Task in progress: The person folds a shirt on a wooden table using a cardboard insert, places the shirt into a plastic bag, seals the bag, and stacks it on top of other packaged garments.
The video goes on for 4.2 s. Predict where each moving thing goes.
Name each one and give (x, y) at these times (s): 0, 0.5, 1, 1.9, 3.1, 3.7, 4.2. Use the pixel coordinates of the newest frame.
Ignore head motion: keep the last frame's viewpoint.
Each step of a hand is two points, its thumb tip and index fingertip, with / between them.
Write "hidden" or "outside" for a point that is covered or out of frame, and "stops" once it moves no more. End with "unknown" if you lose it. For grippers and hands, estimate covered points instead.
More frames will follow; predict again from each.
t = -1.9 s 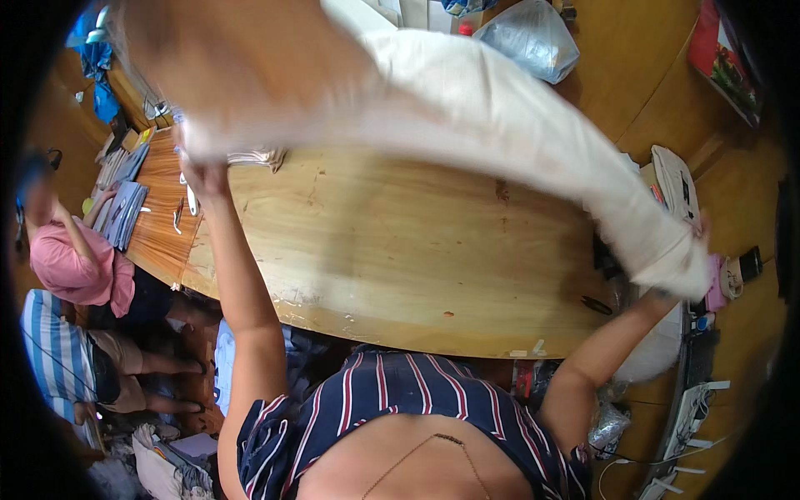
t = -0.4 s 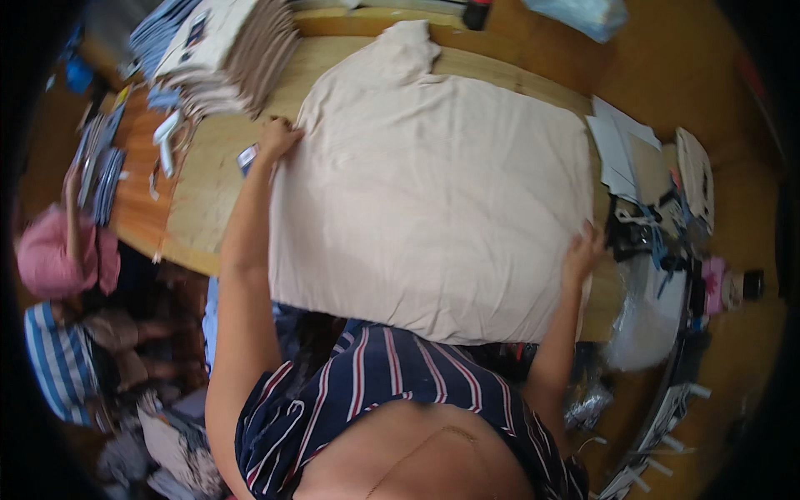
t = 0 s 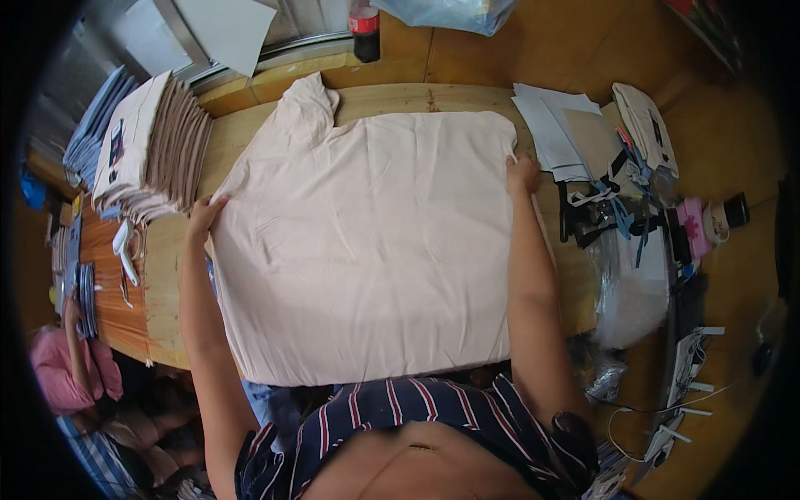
pale pink shirt: (369, 244) (386, 245) (377, 245) (377, 245) (377, 245) (388, 243) (378, 260)
cardboard insert sheet: (592, 140) (592, 140) (592, 140) (348, 257) (251, 292) (258, 342) (258, 342)
left hand: (226, 196)/(224, 202) (222, 208)/(210, 196) (370, 333)/(369, 301) (284, 305)/(275, 300) (257, 326)/(247, 317) (252, 157)/(249, 151) (205, 257)/(209, 240)
right hand: (508, 158)/(521, 157) (533, 154)/(529, 145) (557, 146)/(557, 145) (465, 194)/(473, 174) (482, 153)/(489, 142) (496, 134)/(510, 125) (574, 190)/(576, 171)

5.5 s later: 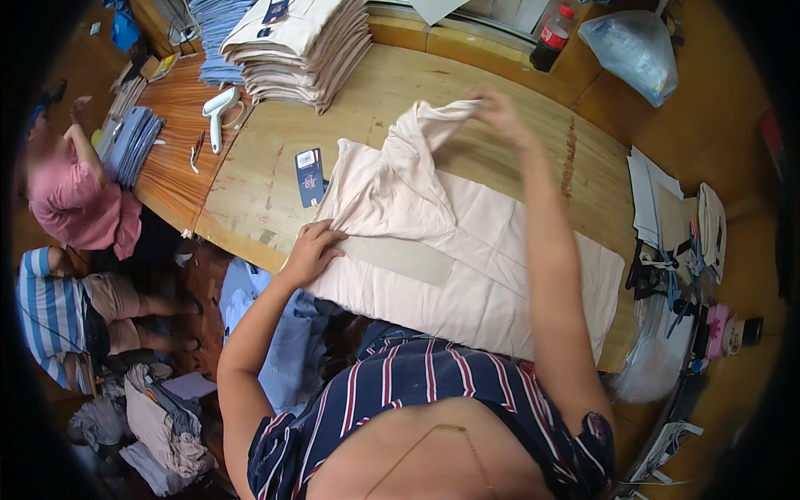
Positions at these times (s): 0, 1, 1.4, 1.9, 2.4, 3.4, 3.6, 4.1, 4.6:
pale pink shirt: (456, 250) (465, 259) (471, 263) (478, 245) (482, 254) (490, 269) (471, 262) (460, 264) (452, 244)
left hand: (341, 254)/(343, 236) (357, 194)/(360, 163) (364, 181)/(362, 154) (387, 173)/(384, 144) (325, 301)/(321, 291) (386, 179)/(372, 159) (492, 285)/(511, 257) (321, 263)/(315, 253) (324, 257)/(327, 239)
right hand: (469, 112)/(463, 100) (558, 249)/(558, 244) (586, 264)/(587, 252) (595, 250)/(605, 233) (588, 368)/(590, 352) (627, 278)/(638, 275) (583, 275)/(600, 260) (396, 321)/(382, 301) (528, 125)/(536, 124)

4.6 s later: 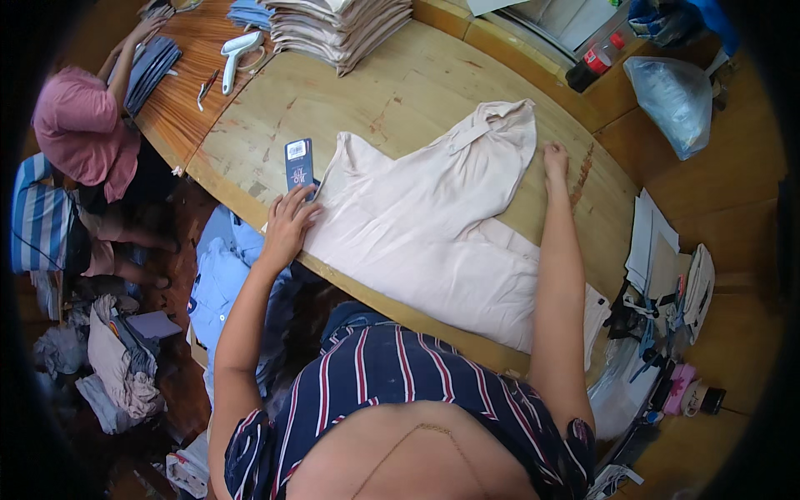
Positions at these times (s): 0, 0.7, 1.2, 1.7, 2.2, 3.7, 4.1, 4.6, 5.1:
pale pink shirt: (440, 237) (444, 262) (454, 258) (437, 242) (444, 244) (403, 213) (452, 260) (448, 253) (462, 269)
left hand: (310, 223)/(317, 206) (303, 222)/(297, 186) (290, 226)/(307, 198) (355, 197)/(363, 168) (516, 283)/(522, 256) (489, 315)/(507, 296) (469, 284)/(471, 262) (386, 222)/(386, 206) (441, 186)/(445, 184)
right hand: (544, 139)/(551, 139) (627, 282)/(614, 289) (574, 314)/(574, 308) (550, 341)/(565, 352) (555, 320)/(570, 319) (540, 279)/(520, 253) (568, 236)/(566, 229) (496, 190)/(493, 192) (537, 227)/(532, 222)

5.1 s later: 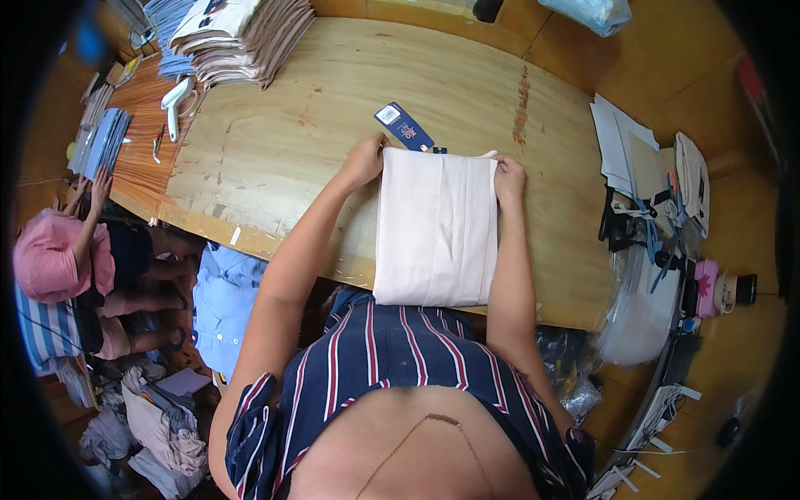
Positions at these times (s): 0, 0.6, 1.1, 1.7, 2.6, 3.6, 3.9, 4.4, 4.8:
pale pink shirt: (436, 227) (438, 230) (447, 193) (450, 208) (442, 214) (454, 206) (468, 202) (450, 189) (450, 189)
clear plastic bag: hidden hidden hidden hidden hidden hidden (641, 309) (639, 302) (655, 275)
left hand: (382, 151)/(386, 148) (392, 160)/(376, 158) (410, 115)/(399, 107) (374, 270)/(377, 256) (409, 162)/(400, 137) (456, 228)/(468, 195) (479, 268)/(499, 246) (473, 252)/(487, 235) (478, 252)/(490, 236)
right hand: (495, 162)/(490, 159) (472, 163)/(487, 159) (507, 125)/(519, 121) (484, 300)/(481, 287) (500, 164)/(514, 152) (596, 236)/(596, 232) (619, 315)/(632, 311) (661, 299)/(662, 300) (702, 301)/(699, 304)

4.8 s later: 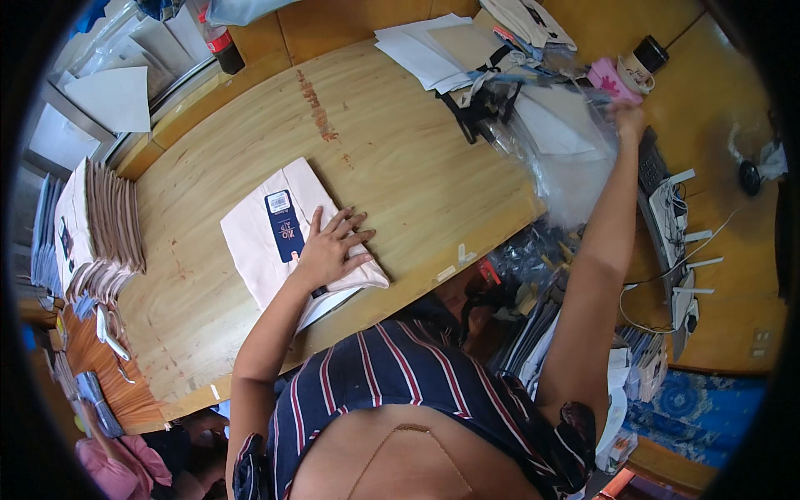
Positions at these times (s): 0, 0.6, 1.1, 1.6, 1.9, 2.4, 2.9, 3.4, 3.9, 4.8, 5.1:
clear plastic bag: (550, 122) (405, 174) (406, 170) (406, 173) (401, 173) (395, 169) (395, 168) (420, 194) (459, 234) (245, 247) (239, 306)
white paper sheet: (556, 120) (399, 153) (394, 146) (393, 149) (388, 147) (391, 156) (393, 165) (396, 174) (445, 219) (491, 124) (463, 128)
left hand: (370, 256)/(369, 233) (390, 190)/(374, 173) (431, 219)/(448, 187) (446, 214)/(452, 192) (443, 202)/(448, 179) unknown
right hand: (613, 102)/(613, 107) (437, 264)/(438, 261) (472, 212)/(473, 201) (483, 234)/(484, 232) (465, 239)/(471, 222) (452, 213)/(455, 209) (440, 237)/(440, 225) (489, 268)/(491, 258) (510, 273)/(512, 263) (528, 167)/(537, 157) (371, 170)/(375, 142)

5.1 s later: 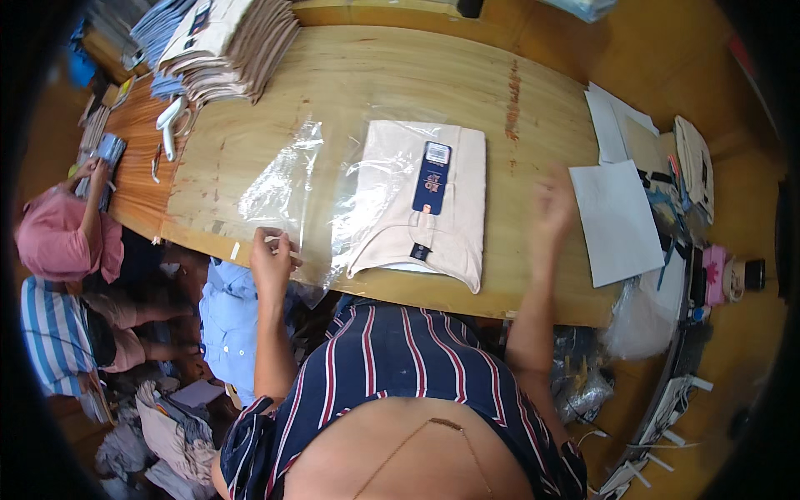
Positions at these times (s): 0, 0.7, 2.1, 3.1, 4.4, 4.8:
pale pink shirt: (421, 203) (421, 203) (421, 203) (421, 203) (424, 221) (405, 144)
clear plastic bag: (331, 200) (306, 213) (367, 90) (428, 65) (424, 214) (410, 155)
left hand: (284, 234)/(281, 234) (315, 168)/(303, 156) (372, 36)/(370, 37) (367, 116)/(365, 115) (346, 297)/(342, 297) (392, 266)/(398, 263)
right hand: (538, 194)/(558, 176) (301, 147)/(302, 106) (443, 71)/(429, 61) (483, 129)/(483, 124) (478, 304)/(481, 303) (519, 227)/(524, 218)

